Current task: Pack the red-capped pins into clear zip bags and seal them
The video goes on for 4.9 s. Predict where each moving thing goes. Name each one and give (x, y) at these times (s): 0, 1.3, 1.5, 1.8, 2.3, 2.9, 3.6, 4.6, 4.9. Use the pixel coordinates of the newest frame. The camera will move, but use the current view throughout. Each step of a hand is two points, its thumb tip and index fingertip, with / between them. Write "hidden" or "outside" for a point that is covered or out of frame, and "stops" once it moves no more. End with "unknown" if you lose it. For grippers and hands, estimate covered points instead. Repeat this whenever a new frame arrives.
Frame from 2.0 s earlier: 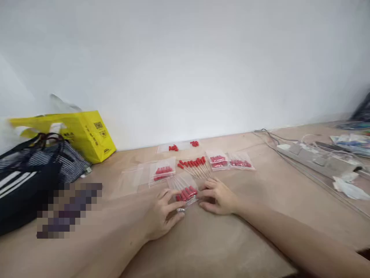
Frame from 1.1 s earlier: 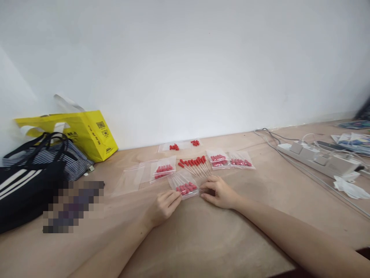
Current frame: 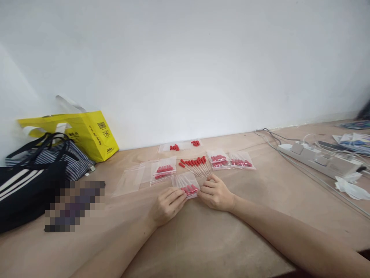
clear zip bag of red-capped pins: (186, 185) (183, 183) (183, 184) (183, 185) (184, 189) (230, 152) (237, 157) stops
clear zip bag: (128, 181) (128, 181) (128, 181) (128, 181) (128, 181) (132, 177) (128, 176) (179, 200) (192, 198)
red-capped pin: hidden hidden hidden hidden hidden hidden hidden (204, 161) (225, 173)
left hand: (186, 199)/(188, 197) (183, 198)/(188, 198) (179, 198)/(185, 197) (179, 200)/(184, 199) (178, 204)/(184, 200) (145, 176)/(145, 172) (136, 173)/(136, 171) (188, 214)/(192, 194) (201, 211)/(202, 193)
right hand: (200, 193)/(202, 198) (190, 195)/(191, 199) (192, 194)/(191, 199) (189, 196)/(188, 198) (193, 193)/(189, 190) (235, 157)/(230, 152) (212, 170)/(210, 172) (202, 167)/(200, 154) (226, 167)/(232, 159)

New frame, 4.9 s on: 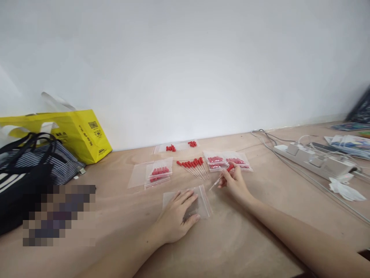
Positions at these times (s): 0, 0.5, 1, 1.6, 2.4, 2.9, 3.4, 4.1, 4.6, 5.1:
red-capped pin: (223, 176) (214, 184) (217, 181) (211, 187) (189, 205) (188, 202) stops
red-capped pin: hidden hidden hidden hidden hidden hidden (199, 162) (207, 192) (193, 204) (190, 204)
left hand: (197, 217)/(198, 197) (197, 215)/(197, 194) (195, 215)/(195, 193) (195, 214)/(195, 193) (187, 210)/(190, 200) (178, 215)/(185, 204) (178, 215)/(184, 204) (178, 218)/(186, 199) stops
right hand: (223, 170)/(229, 161) (218, 174)/(219, 172) (223, 170)/(224, 170) (216, 177)/(218, 177) (203, 197)/(201, 199) (193, 169)/(194, 168) (193, 165)/(195, 160) (212, 182)/(212, 182) (202, 200)/(201, 200) (202, 170)/(199, 170)

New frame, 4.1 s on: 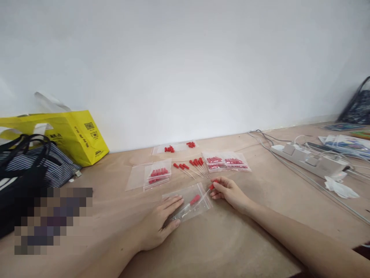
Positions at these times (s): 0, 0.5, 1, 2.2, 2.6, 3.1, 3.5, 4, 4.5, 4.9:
red-capped pin: (206, 193) (193, 205) (190, 205) (190, 205) hidden hidden hidden hidden hidden hidden
red-capped pin: hidden hidden (200, 168) (212, 187) (202, 200) (194, 205) (189, 206) stops
red-capped pin: hidden hidden hidden hidden hidden hidden hidden hidden (194, 165) (218, 177)
right hand: (212, 182)/(212, 182) (202, 201)/(201, 202) (201, 171)/(198, 171) (213, 181)/(215, 176) (207, 199)/(207, 194) (203, 204)/(204, 197) (201, 197)/(203, 196) (181, 170)/(183, 163) (187, 164)/(189, 155) (217, 168)/(218, 164)

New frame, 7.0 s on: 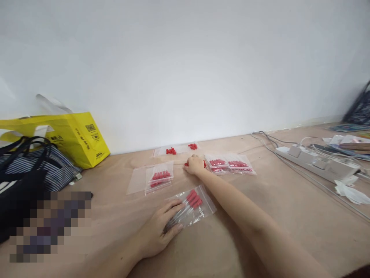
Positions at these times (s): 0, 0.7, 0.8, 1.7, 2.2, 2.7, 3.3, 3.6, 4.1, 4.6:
clear zip bag: (189, 208) (189, 207) (190, 207) (190, 207) (193, 203) (191, 192) (191, 189) stops
red-capped pin: (190, 167) (222, 181) (220, 185) (197, 212) (193, 210) hidden hidden hidden hidden hidden
left hand: (179, 225)/(186, 206) (180, 224)/(188, 205) (180, 223)/(188, 205) (180, 223)/(188, 206) (177, 205)/(189, 198) (185, 212)/(190, 203) (176, 202)/(180, 201) (179, 206)/(182, 207) (181, 203)/(184, 205) (193, 201)/(196, 202)
right hand: (184, 167)/(186, 164) (224, 167)/(226, 167) (224, 170)/(226, 171) (204, 207)/(205, 207) (217, 194)/(213, 191) (211, 210)/(204, 204) (203, 200)/(200, 199) (203, 199)/(205, 201) (203, 197)/(203, 199) (201, 198)/(200, 199)

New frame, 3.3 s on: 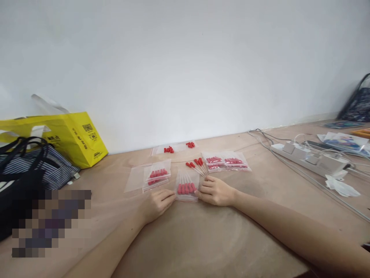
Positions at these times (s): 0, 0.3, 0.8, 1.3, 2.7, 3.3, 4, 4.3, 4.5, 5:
left hand: (172, 199)/(177, 198) (176, 202)/(179, 203) (178, 200)/(181, 201) (189, 198)/(192, 198) (185, 196)/(189, 197) (177, 197)/(175, 205) (182, 183)/(178, 180) (194, 187)/(192, 184) (191, 187)/(190, 184) (189, 197)/(191, 200)
right hand: (199, 196)/(197, 195) (199, 195)/(201, 197) (199, 193)/(199, 195) (197, 194)/(196, 195) (192, 193)/(191, 194) (196, 191)/(199, 195) (205, 207)/(198, 199) (206, 203)/(199, 200) (203, 196)/(200, 196) (199, 195)/(198, 196)

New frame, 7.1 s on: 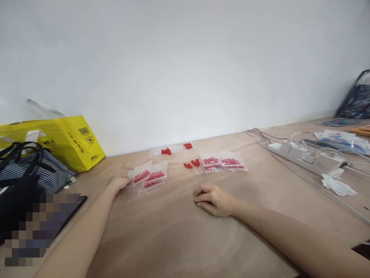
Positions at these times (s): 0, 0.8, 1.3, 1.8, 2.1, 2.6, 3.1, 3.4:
clear zip bag: (131, 181) (177, 204) (172, 204) (172, 204) (172, 203) (173, 201) (174, 201) (176, 200)
red-capped pin: (190, 169) (190, 169) (190, 169) (190, 169) (190, 169) (188, 165) (204, 171) (199, 181)
left hand: (129, 172)/(127, 170) (175, 198)/(176, 189) (182, 214)/(182, 194) (179, 211)/(178, 189) (175, 209)/(176, 191) stops
right hand: (200, 204)/(195, 205) (200, 199)/(196, 199) (196, 212)/(189, 207) (198, 233)/(181, 210) (193, 210)/(185, 199) (184, 165)/(187, 164) (206, 156)/(207, 158) (207, 169)/(208, 172)

